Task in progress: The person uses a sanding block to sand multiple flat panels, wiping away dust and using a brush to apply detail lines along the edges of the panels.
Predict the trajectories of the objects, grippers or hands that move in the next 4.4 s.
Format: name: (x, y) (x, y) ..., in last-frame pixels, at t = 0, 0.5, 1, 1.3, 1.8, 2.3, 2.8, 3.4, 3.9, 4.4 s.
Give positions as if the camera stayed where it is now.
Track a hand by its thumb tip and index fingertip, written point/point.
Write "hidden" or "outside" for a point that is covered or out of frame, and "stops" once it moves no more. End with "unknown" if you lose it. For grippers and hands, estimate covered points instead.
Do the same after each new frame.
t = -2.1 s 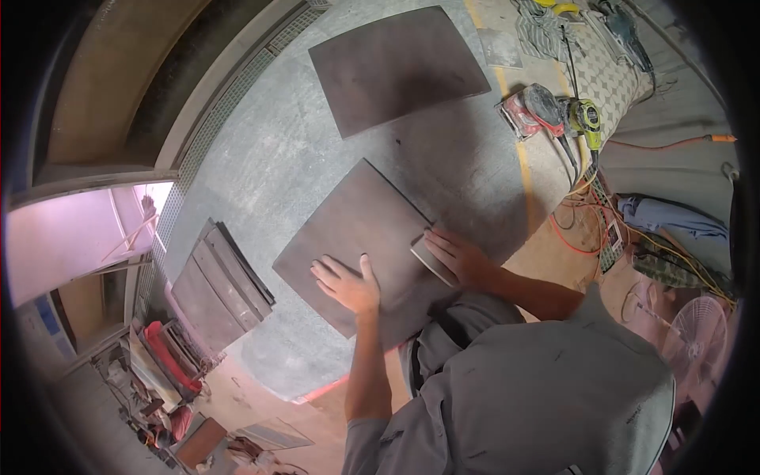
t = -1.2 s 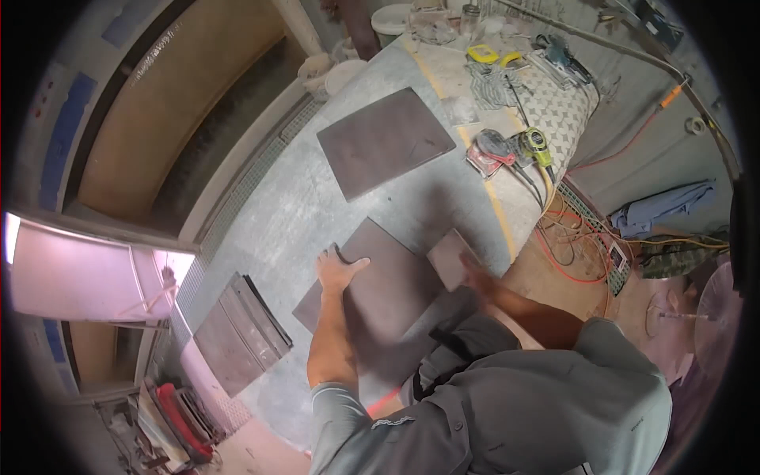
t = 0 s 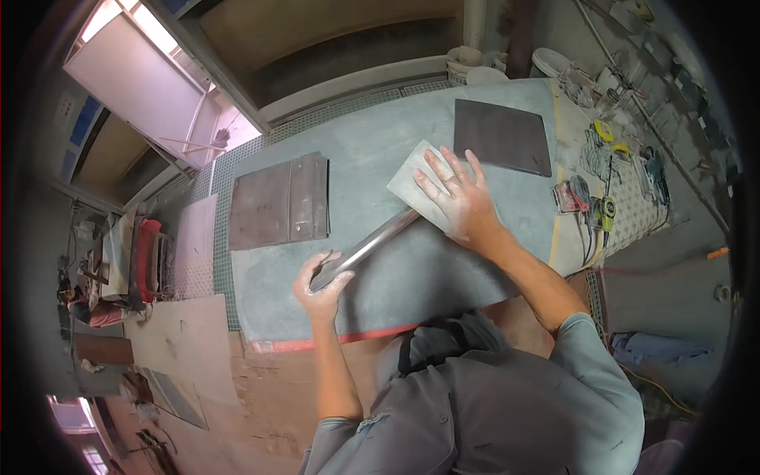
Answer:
dark brown flat panel: (378, 241) (378, 226) (379, 234) (404, 216) (387, 225) (390, 217) (375, 217) (393, 200) (400, 266) (474, 170)
white sanding block: (430, 186) (332, 270) (407, 223) (357, 261) (433, 207) (332, 280) (394, 204) (370, 237) (482, 211) (550, 150)
left hand: (349, 273)/(328, 258) (335, 267)/(326, 264) (351, 266)/(342, 255) (353, 264)/(347, 257) (358, 259)/(344, 246) (347, 256)/(348, 253) (350, 252)/(339, 241) (342, 257)/(330, 248) (350, 280)/(366, 277) (455, 197)/(460, 193)
right hand: (437, 204)/(415, 175) (348, 283)/(323, 262) (401, 248)/(382, 209) (363, 273)/(340, 240) (424, 232)/(397, 191) (349, 288)/(316, 261) (399, 224)/(379, 185) (383, 246)/(366, 207) (477, 218)/(468, 218) (541, 154)/(549, 156)

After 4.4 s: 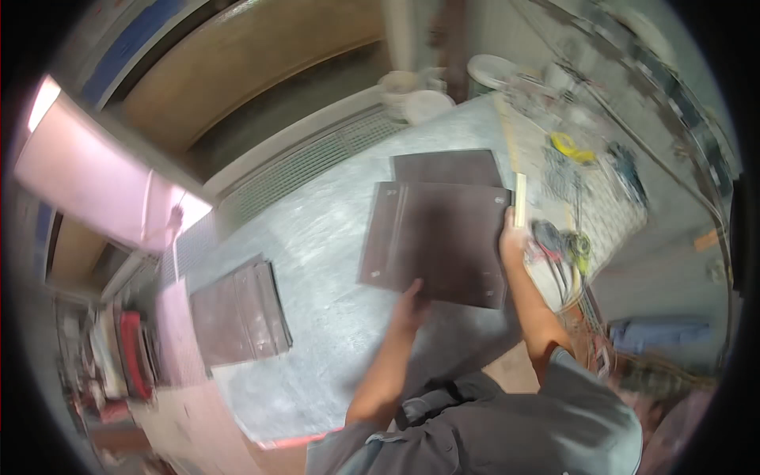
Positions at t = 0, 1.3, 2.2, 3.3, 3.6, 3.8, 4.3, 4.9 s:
dark brown flat panel: (436, 242) (454, 195) stops
dark brown flat panel: (237, 316) (242, 319) (367, 359) (382, 355) (385, 349) (387, 347) (376, 355) (357, 363)
white sanding block: (520, 202) (444, 308) (454, 354) (395, 313) (424, 363) (434, 370) (433, 378) (383, 311)
left hand: (419, 281)/(424, 272) (270, 349)/(273, 354) (351, 325)/(335, 319) (378, 333)/(353, 312) (378, 335)/(351, 314) (381, 334)/(354, 314) (373, 328)/(356, 312) (347, 395)/(325, 386)
right hand: (510, 211)/(519, 207) (446, 315)/(447, 312) (454, 366)/(464, 342) (400, 337)/(404, 314) (430, 382)/(432, 355) (429, 381)/(430, 354) (437, 384)/(432, 364) (383, 324)/(378, 300)

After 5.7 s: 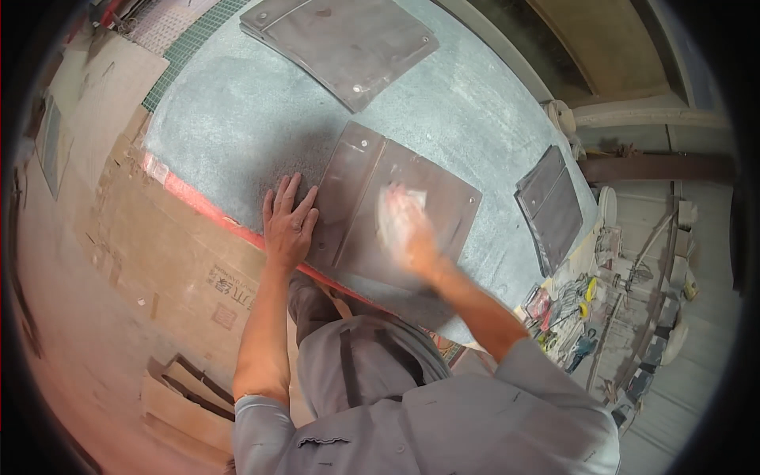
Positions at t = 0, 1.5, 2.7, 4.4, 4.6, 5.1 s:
dark brown flat panel: (392, 208) (392, 208) (387, 217) (411, 224) stops
white sanding block: (400, 218) (379, 192) (422, 255) (427, 165) (368, 199) (388, 182)
left hand: (313, 210)/(313, 189) (317, 213)/(316, 188) (318, 231)/(306, 202) (325, 200)/(333, 182) (310, 177)/(321, 171) (293, 170)/(323, 170)
right hand: (387, 226)/(390, 197) (365, 207)/(370, 174) (435, 268)/(429, 266) (403, 182)/(412, 159) (368, 193)/(365, 170) (364, 205)/(367, 180)

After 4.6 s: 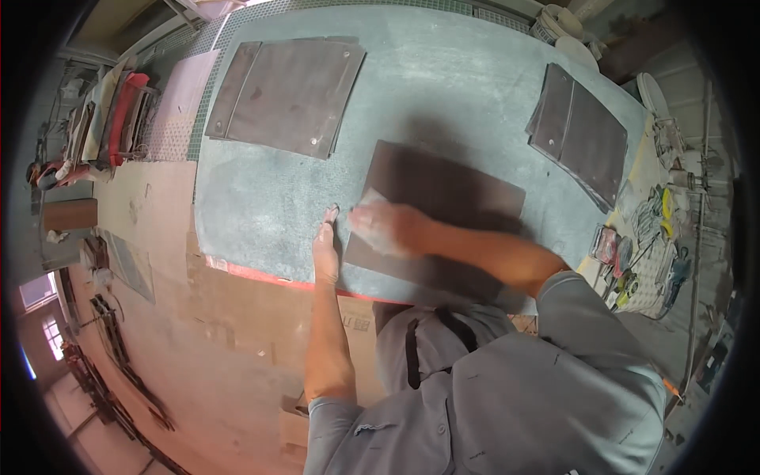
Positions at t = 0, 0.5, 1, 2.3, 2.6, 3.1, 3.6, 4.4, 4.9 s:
dark brown flat panel: (435, 220) (435, 220) (435, 220) (433, 223) (433, 222) (431, 222) (439, 300) (496, 347) (448, 352)
white sanding block: (375, 222) (386, 199) (428, 254) (493, 249) (494, 256) (466, 298) (521, 293) (418, 349) (523, 300)
left hand: (324, 224)/(335, 212) (306, 228)/(336, 210) (368, 228)/(343, 204) (435, 199)/(416, 170) (435, 197)/(421, 167) (479, 200)/(468, 158) (440, 257)/(440, 217) (406, 344)/(408, 315) (409, 332)/(402, 302)
right hand: (373, 216)/(360, 200) (375, 227)/(364, 207) (420, 262)/(421, 237) (483, 250)/(504, 234) (481, 262)/(501, 248) (480, 297)/(474, 291) (511, 317)/(544, 298) (426, 401)/(448, 367) (505, 324)/(530, 299)

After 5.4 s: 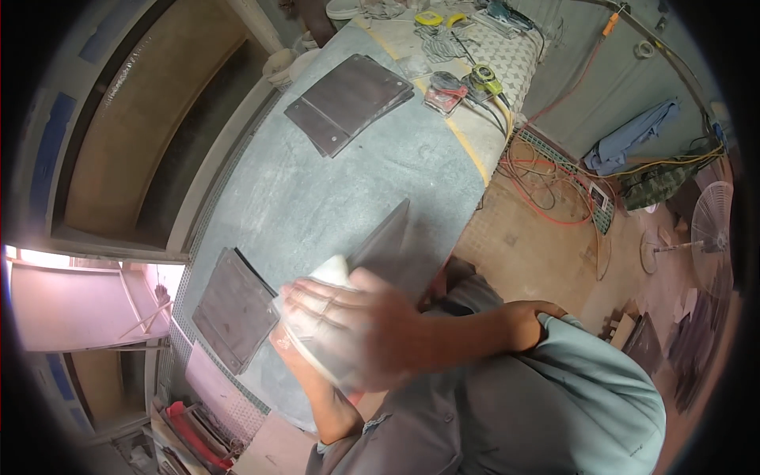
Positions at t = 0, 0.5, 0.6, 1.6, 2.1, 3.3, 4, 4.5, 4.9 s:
dark brown flat panel: (380, 252) (338, 257) (343, 244) (357, 262) stops
white sanding block: (318, 311) (465, 217) (466, 228) (428, 141) stops
striped grey rag: (441, 44) (441, 44) (441, 44) (441, 44) (441, 44) (453, 56) (458, 58) (479, 69) (480, 52)
thin black paintbrush: (463, 49) (463, 49) (463, 49) (463, 49) hidden outside outside outside outside
left hand: (325, 305)/(310, 300) (305, 236)/(282, 250) (294, 201)/(274, 217) (391, 252)/(353, 237) (412, 182)/(382, 198) (470, 67)/(453, 59) (478, 69)/(458, 56) (476, 61)/(469, 73) (454, 54)/(458, 46)
right hand: (339, 340)/(305, 294) (465, 227)/(460, 208) (465, 236)/(456, 218) (459, 74)/(460, 75) (500, 69)/(490, 65) outside outside outside outside

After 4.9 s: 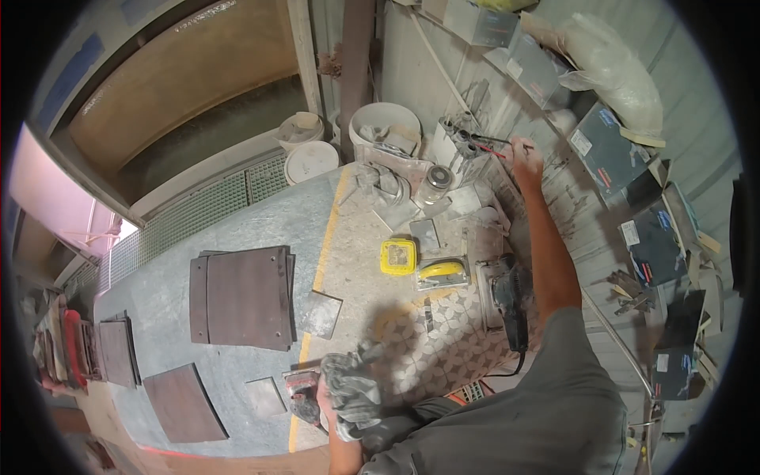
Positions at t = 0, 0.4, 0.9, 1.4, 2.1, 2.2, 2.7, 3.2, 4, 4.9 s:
striped grey rag: (354, 389) (291, 396) (244, 458) (218, 426) (243, 440) (269, 459) outside (267, 473) (270, 471) (261, 471)
thin black paintbrush: (496, 141) (357, 249) (298, 422) (257, 403) (194, 406) (194, 407) (186, 411) (184, 413) (185, 413) (204, 409)
left hand: (323, 370)/(343, 360) (253, 386)/(270, 359) (222, 458)/(226, 442) (224, 425)/(212, 426) (245, 442)/(240, 443) (258, 450)/(257, 450) outside/(249, 471) outside/(254, 468) outside/(257, 466) outside/(248, 467)
right hand: (509, 148)/(510, 141) (419, 283)/(405, 282) (296, 423)/(291, 424) (250, 415)/(249, 413) (191, 405)/(188, 406) (190, 406)/(188, 409) (191, 422)/(193, 423) (191, 424)/(192, 424) (193, 424)/(195, 425) (208, 422)/(210, 421)

